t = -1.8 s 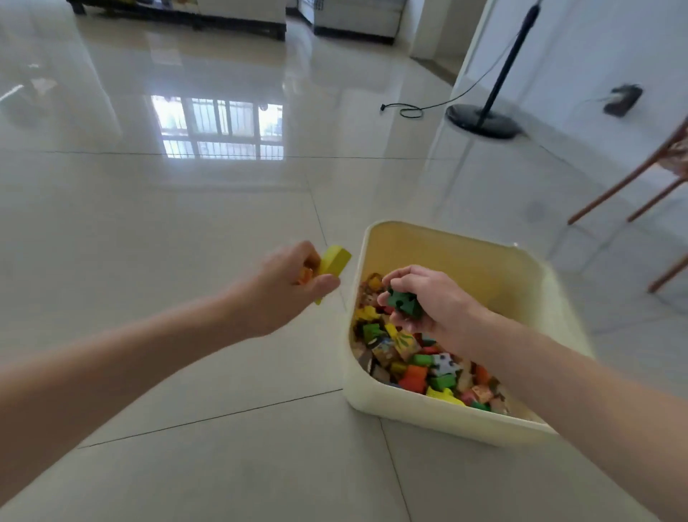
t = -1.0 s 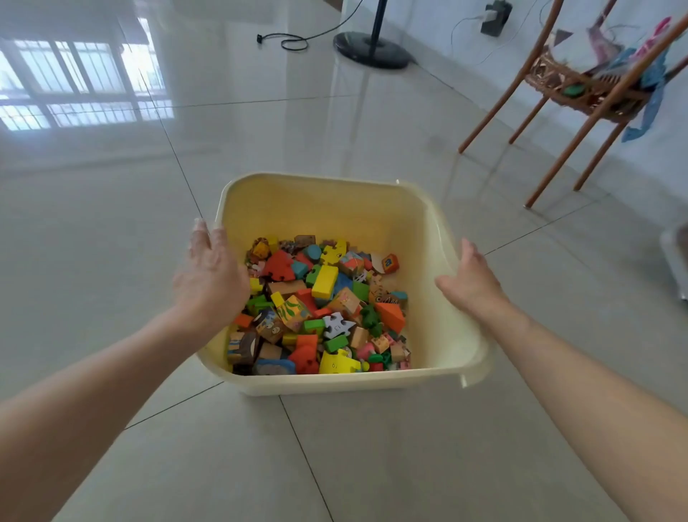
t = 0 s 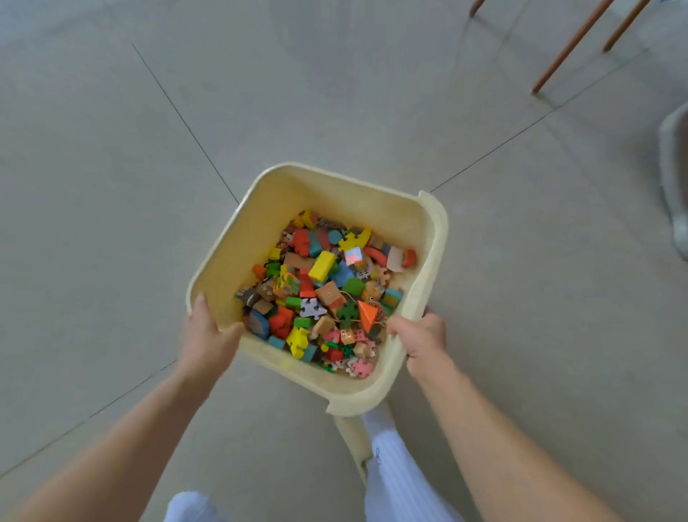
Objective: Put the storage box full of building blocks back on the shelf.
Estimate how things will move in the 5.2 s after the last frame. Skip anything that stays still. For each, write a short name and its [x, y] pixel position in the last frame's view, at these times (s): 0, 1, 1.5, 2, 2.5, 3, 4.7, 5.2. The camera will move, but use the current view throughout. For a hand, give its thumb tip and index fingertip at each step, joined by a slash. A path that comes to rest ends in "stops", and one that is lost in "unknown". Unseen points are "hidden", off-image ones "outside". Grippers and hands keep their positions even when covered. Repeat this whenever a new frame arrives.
cream storage box of building blocks: [320, 285] [657, 515] outside outside outside outside outside outside

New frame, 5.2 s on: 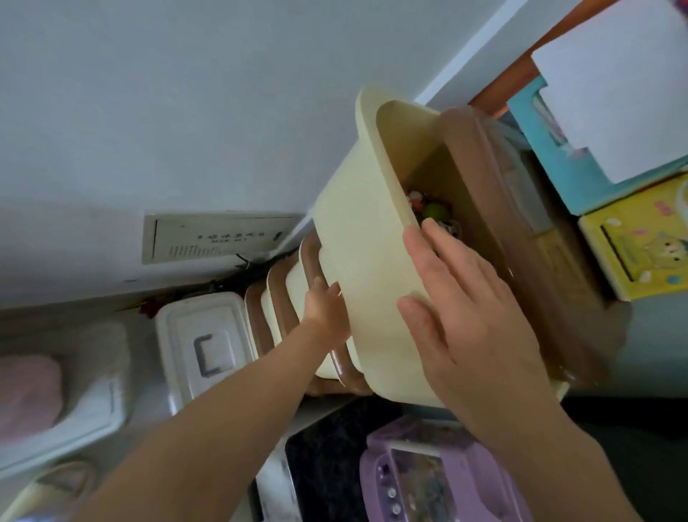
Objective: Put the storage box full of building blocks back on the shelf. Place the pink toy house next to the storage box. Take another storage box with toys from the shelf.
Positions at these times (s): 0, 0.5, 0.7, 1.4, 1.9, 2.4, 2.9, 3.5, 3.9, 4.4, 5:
pink toy house: outside outside outside outside outside [16, 383] [219, 352] [239, 334] [244, 325] [238, 327] [227, 421]
right hand: [407, 292]/[416, 227] [297, 315]/[276, 270] [33, 338]/[27, 285] outside outside [13, 399]/[91, 356] [240, 352]/[264, 330] [232, 363]/[268, 329] [235, 357]/[267, 317] [227, 354]/[262, 328] [257, 443]/[303, 374]

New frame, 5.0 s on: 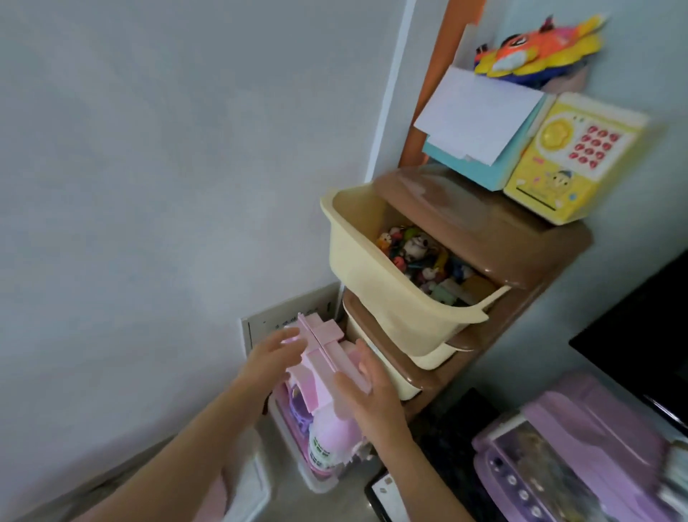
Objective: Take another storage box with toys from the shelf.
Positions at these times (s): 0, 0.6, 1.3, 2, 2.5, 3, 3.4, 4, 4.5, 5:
pink toy house: [323, 393] [367, 430] [367, 430] [367, 430] [367, 430] hidden hidden hidden hidden hidden
cream storage box of assorted toys: [403, 264] [400, 270] [355, 294] [204, 444] hidden hidden hidden hidden hidden hidden
left hand: [314, 342]/[307, 336] [401, 264]/[384, 281] [319, 320]/[317, 306] outside unknown
right hand: [331, 369]/[346, 338] [475, 271]/[486, 250] [457, 275]/[495, 243] outside/[299, 491] outside unknown

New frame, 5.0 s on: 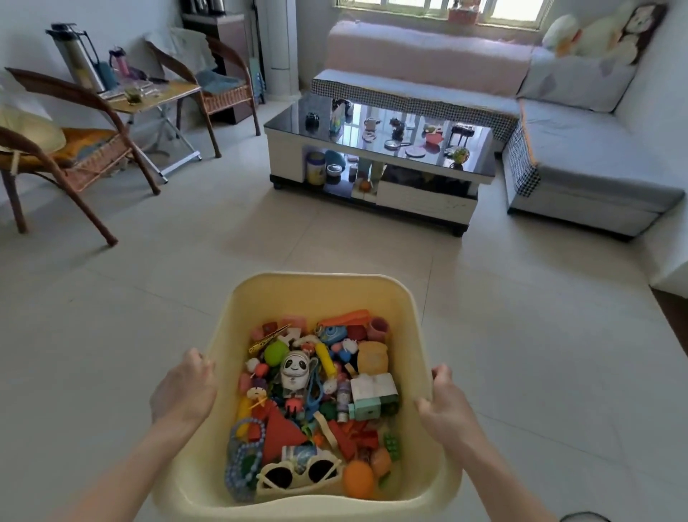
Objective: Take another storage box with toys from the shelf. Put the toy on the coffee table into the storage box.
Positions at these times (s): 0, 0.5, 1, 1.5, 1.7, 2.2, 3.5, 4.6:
cream storage box of assorted toys: [312, 398] [370, 214] [395, 159] [378, 127] [368, 120] [352, 117] [339, 121] [342, 115]
colorful toy abacus: [338, 118] [338, 118] [338, 118] [338, 118] [338, 118] [338, 118] [339, 121] [323, 135]
left hand: [206, 353]/[200, 371] [311, 186]/[309, 194] [347, 147]/[343, 153] [341, 118]/[340, 123] [332, 113]/[331, 119] [324, 113]/[322, 117] [313, 117]/[314, 118] [314, 112]/[313, 113]
right hand: [416, 389]/[422, 374] [433, 222]/[436, 217] [439, 158]/[441, 153] [414, 129]/[415, 126] [401, 119]/[401, 117] [378, 117]/[377, 115] [331, 113]/[334, 115] [330, 118]/[323, 117]

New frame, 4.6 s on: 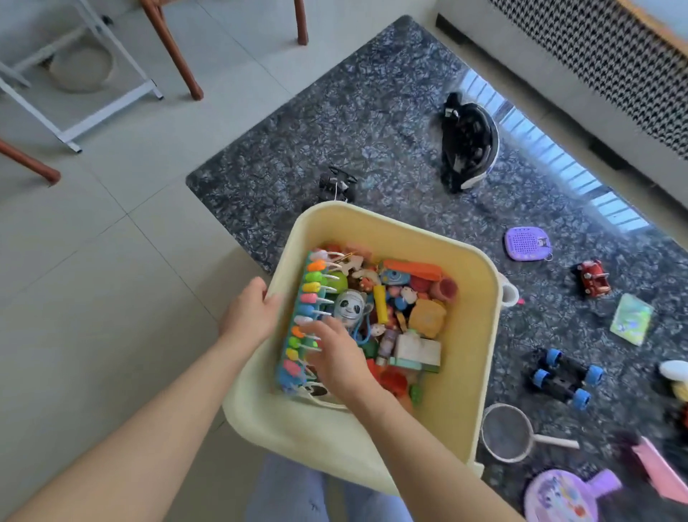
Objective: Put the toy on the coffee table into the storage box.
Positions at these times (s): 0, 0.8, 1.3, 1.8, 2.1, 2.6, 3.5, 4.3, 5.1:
cream storage box of assorted toys: [371, 339] [356, 304] [309, 261] [342, 277] [379, 284] [387, 286] [382, 285] [379, 280] [405, 223]
colorful toy abacus: [306, 320] [312, 273] stops
black toy truck: [337, 187] [337, 187] [329, 201] [352, 84] [362, 246] [340, 331] [346, 325] stops
panda toy: [349, 308] [349, 308] [349, 308] [349, 308] [349, 308] [349, 308] [385, 290] [412, 340] [412, 340]
left hand: [273, 289]/[266, 298] [290, 231]/[288, 237] [292, 201]/[313, 204] [301, 201]/[301, 217] [304, 211]/[303, 218] [304, 254]/[313, 228] [323, 244]/[328, 228] [397, 167]/[403, 157] [411, 155]/[393, 168]
right hand: [311, 352]/[297, 325] [375, 135]/[371, 129] [333, 186]/[340, 170] [351, 97]/[380, 81] [358, 262]/[384, 248] [345, 327]/[372, 323] [378, 290]/[392, 267] [490, 179]/[486, 166] [471, 164]/[490, 166]

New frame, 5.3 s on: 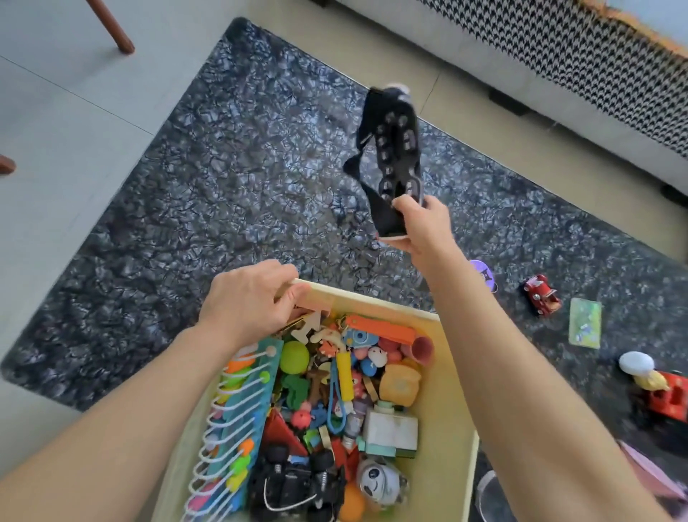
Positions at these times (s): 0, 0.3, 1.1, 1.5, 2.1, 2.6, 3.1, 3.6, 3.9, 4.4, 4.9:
cream storage box of assorted toys: [323, 409] [315, 452] [327, 449] [304, 426] [311, 408] [283, 396] [299, 380] [313, 393] [305, 385] [294, 367] [298, 359]
black and white goggles: [391, 161] [385, 377] [290, 434] stops
white toy cup with pink handles: [484, 424] [484, 424] [484, 424] [459, 367] [534, 455] [354, 400] stops
pale bead bracelet: hidden hidden hidden outside outside outside [433, 426] [514, 431] [437, 325] [364, 326] [364, 326]
small round toy saucer: hidden hidden hidden hidden hidden [489, 412] [489, 412] [489, 412] [473, 389] [454, 361] [447, 369]
left hand: [305, 281]/[288, 287] [294, 277]/[298, 274] [181, 419]/[170, 389] [177, 381]/[169, 352] [162, 469]/[148, 445] outside [274, 496]/[282, 486] [304, 495]/[304, 486] [303, 496]/[294, 468] [285, 473]/[280, 467] [279, 471]/[280, 468]
right hand: [393, 204]/[398, 201] [403, 432]/[406, 391] [397, 437]/[398, 403] [454, 378]/[458, 349] [521, 458]/[548, 433] [453, 433]/[451, 396] [428, 461]/[432, 404] [519, 457]/[530, 460] [452, 385]/[458, 352] [465, 373]/[472, 338] [456, 372]/[469, 352]

